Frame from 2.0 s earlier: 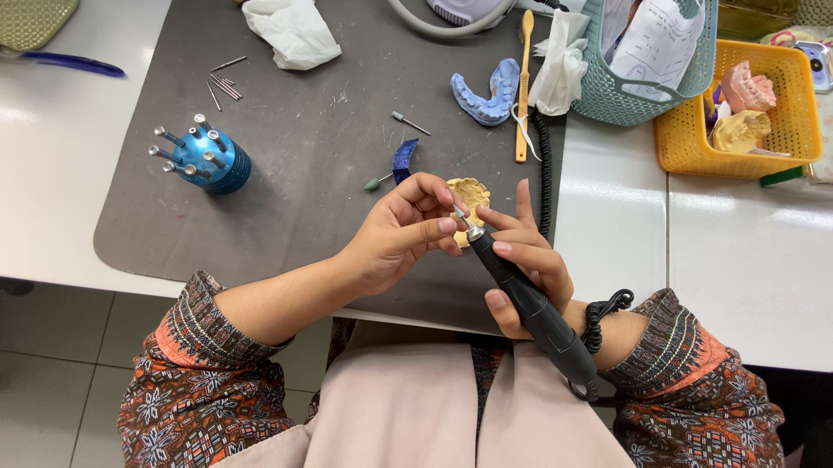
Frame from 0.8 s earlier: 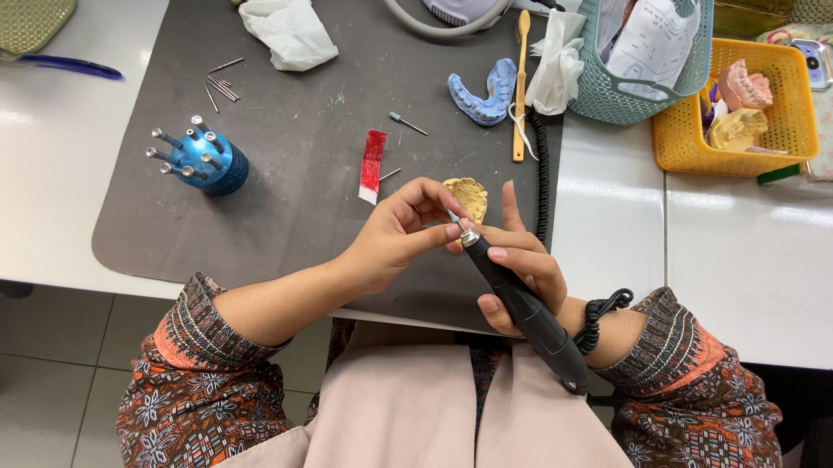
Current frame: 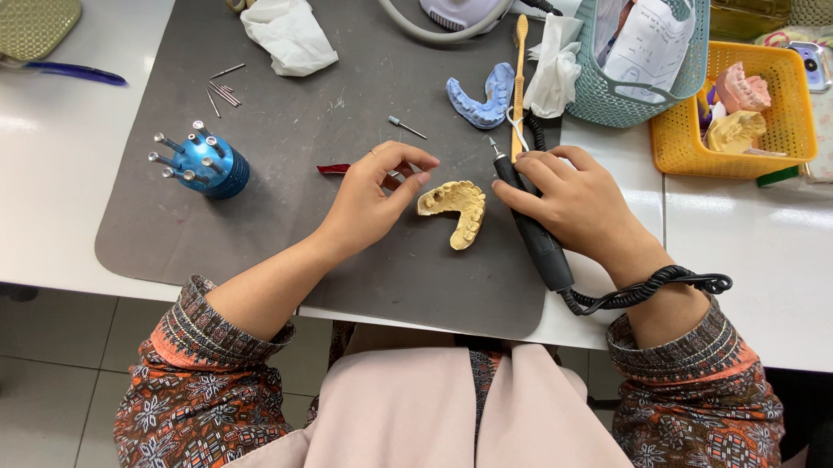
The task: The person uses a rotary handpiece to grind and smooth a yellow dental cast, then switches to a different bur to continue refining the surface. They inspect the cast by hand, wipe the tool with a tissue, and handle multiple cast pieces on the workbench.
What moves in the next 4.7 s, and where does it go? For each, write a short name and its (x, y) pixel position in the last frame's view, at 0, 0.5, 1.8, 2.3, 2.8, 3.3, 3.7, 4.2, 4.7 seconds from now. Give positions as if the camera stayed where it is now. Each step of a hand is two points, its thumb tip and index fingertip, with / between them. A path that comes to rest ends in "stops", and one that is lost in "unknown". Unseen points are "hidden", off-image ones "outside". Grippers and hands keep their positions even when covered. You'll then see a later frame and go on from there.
black rotary handpiece: (534, 227) (514, 239) (522, 238) stops
small tooth crown: (428, 172) (434, 190) (432, 173) (435, 186) (435, 193) (435, 196) hidden hidden hidden
left hand: (425, 178)/(434, 167) (425, 197)/(438, 180) (427, 177)/(435, 168) (430, 187)/(436, 163) (431, 197)/(433, 170) (432, 198)/(431, 170) (434, 197)/(437, 171) (433, 199)/(430, 190) (439, 198)/(436, 184)
right hand: (524, 196)/(497, 185) (515, 205)/(492, 193) (541, 181)/(524, 164) (527, 182)/(519, 170) (526, 183)/(520, 171) (521, 188)/(517, 174) (517, 192)/(514, 177) (501, 204)/(495, 186) (467, 211)/(474, 186)

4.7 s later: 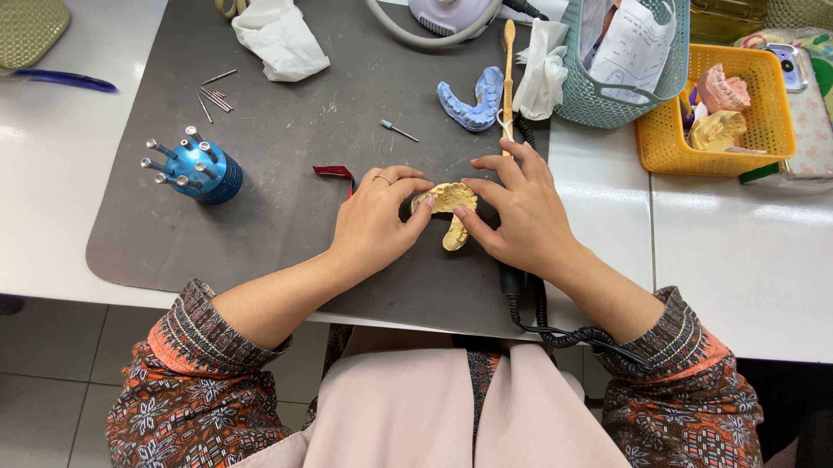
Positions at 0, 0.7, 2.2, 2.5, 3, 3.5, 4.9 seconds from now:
yellow horseshoe-shaped dental cast: (452, 205) (461, 212) (465, 256) (470, 261) (527, 283) (520, 274) (497, 259)
left hand: (432, 200)/(429, 187) (449, 234)/(450, 186) (467, 281)/(467, 217) (477, 270)/(485, 231) (567, 280)/(543, 267) (544, 297)/(543, 253) (537, 248)/(503, 260)
right hand: (460, 212)/(467, 188) (475, 232)/(479, 191) (462, 262)/(494, 235) (462, 258)/(506, 227) (535, 240)/(582, 229) (499, 256)/(585, 216) (516, 245)/(545, 226)

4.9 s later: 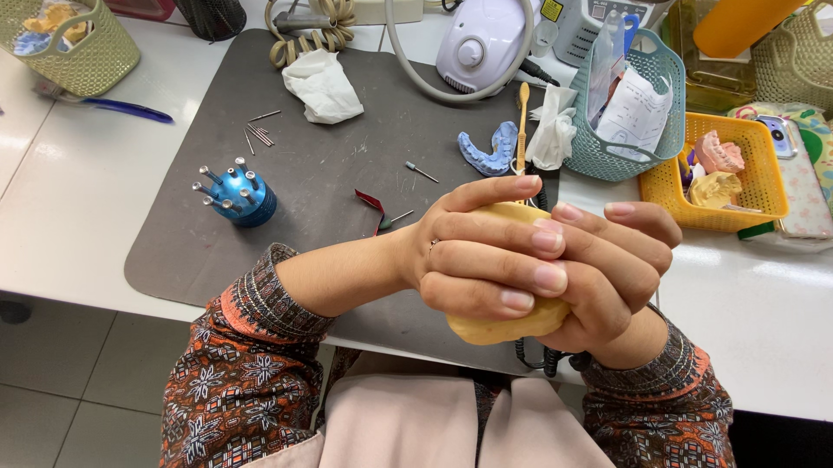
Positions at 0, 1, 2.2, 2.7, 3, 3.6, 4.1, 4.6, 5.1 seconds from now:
yellow horseshoe-shaped dental cast: (508, 292) (509, 299) hidden hidden hidden hidden hidden hidden (453, 185)
left hand: (546, 284)/(515, 291) (541, 296)/(529, 286) (540, 200)/(538, 136) (505, 275)/(540, 207) (512, 261)/(536, 214) (506, 273)/(536, 212) (506, 271)/(537, 198) (506, 213)/(523, 158) (437, 151)/(441, 117)
right hand: (526, 279)/(554, 264) (530, 272)/(563, 264) (560, 175)/(539, 138) (625, 195)/(542, 219) (569, 384)/(564, 190) (603, 366)/(557, 196) (655, 295)/(552, 194) (628, 257)/(554, 159) (443, 218)/(444, 161)

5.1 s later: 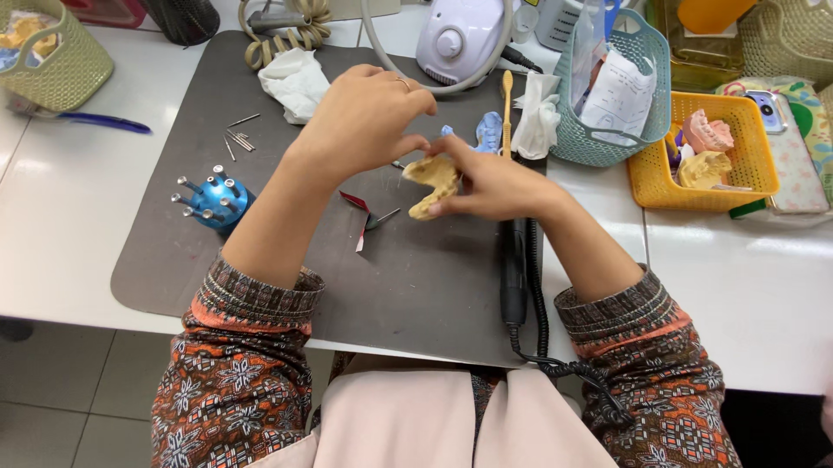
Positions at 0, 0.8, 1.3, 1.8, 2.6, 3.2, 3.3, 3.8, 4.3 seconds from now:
yellow horseshoe-shaped dental cast: (435, 182) (432, 202) stops
yellow dental cast with solid palate: (704, 170) (701, 172) (746, 139) (580, 156) (566, 258) (494, 239) (476, 257) (460, 284) (460, 285)
left hand: (423, 146)/(425, 111) (439, 99)/(423, 73) (440, 100)/(432, 73) (546, 198)/(534, 132) (552, 244)/(543, 227) (495, 214)/(492, 202) (477, 236)/(472, 225) (464, 265)/(455, 256) (466, 264)/(459, 252)
right hand: (433, 213)/(431, 155) (713, 185)/(736, 164) (772, 143)/(795, 130) (605, 154)/(615, 133) (583, 243)/(592, 233) (510, 216)/(523, 219) (489, 237)/(500, 238) (511, 228)/(519, 232) (501, 245)/(519, 195)

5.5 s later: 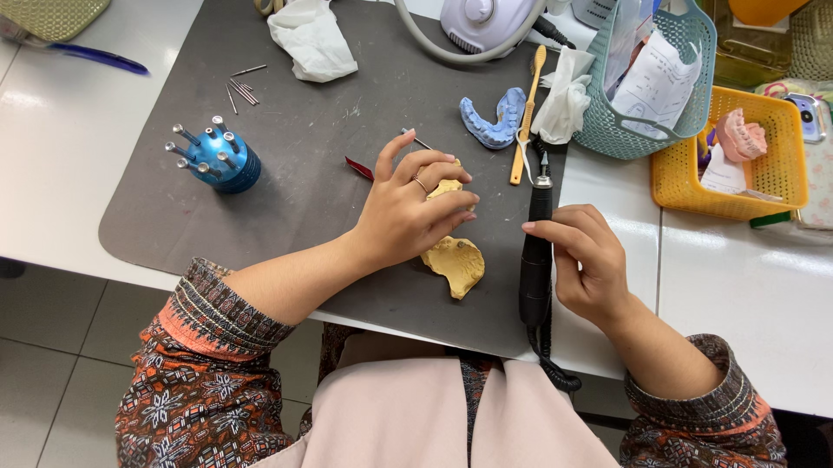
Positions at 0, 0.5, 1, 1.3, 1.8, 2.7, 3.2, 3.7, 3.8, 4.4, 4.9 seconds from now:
black rotary handpiece: (536, 257) (579, 256) (594, 231) (600, 226) (610, 222) (626, 234) (624, 235) (622, 231) stops
crumpled white tissue: (562, 97) (562, 97) (562, 97) (562, 97) (564, 101) (513, 130) (511, 125) outside outside (584, 2) outside
left hand: (470, 219)/(466, 206) (467, 224)/(465, 212) (460, 217)/(468, 210) (482, 205)/(484, 187) (556, 82)/(544, 78) (465, 96)/(471, 95) (451, 79)/(465, 79) outside outside (570, 48)/outside outside
right hand: (556, 239)/(530, 226) (535, 234)/(559, 210) (558, 212)/(576, 189) (563, 203)/(585, 178) (569, 201)/(602, 173) (590, 211)/(623, 188) (577, 210)/(611, 188) (575, 204)/(607, 184) (574, 204)/(606, 184) (551, 207)/(580, 185) (545, 210)/(576, 189)

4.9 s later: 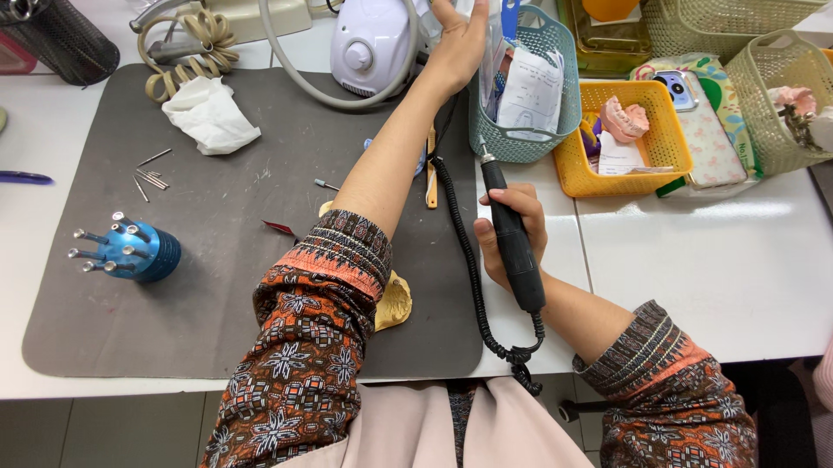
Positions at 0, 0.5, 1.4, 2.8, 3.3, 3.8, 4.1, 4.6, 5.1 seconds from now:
black rotary handpiece: (513, 237) (526, 239) (484, 297) (476, 314) (478, 310) (480, 313) (474, 316) (469, 315) (469, 308)
crumpled white tissue: (449, 18) (451, 50) stops
folded white tissue: (211, 116) (211, 116) (411, 223) (418, 248) (408, 265) (409, 262) (409, 259) (408, 255) (408, 250)
left hand: outside (333, 90)/(314, 75) (373, 200)/(389, 192) (381, 214)/(409, 211) (372, 228)/(395, 224) (387, 239)/(397, 230) (387, 237)/(399, 231) (383, 229)/(393, 228) (383, 220)/(393, 221)
right hand: (475, 221)/(497, 195) (492, 221)/(514, 193) (451, 295)/(457, 242) (438, 315)/(442, 273) (436, 311)/(442, 269) (436, 312)/(442, 272) (430, 308)/(433, 278) (423, 299)/(419, 279) (422, 297)/(421, 272)

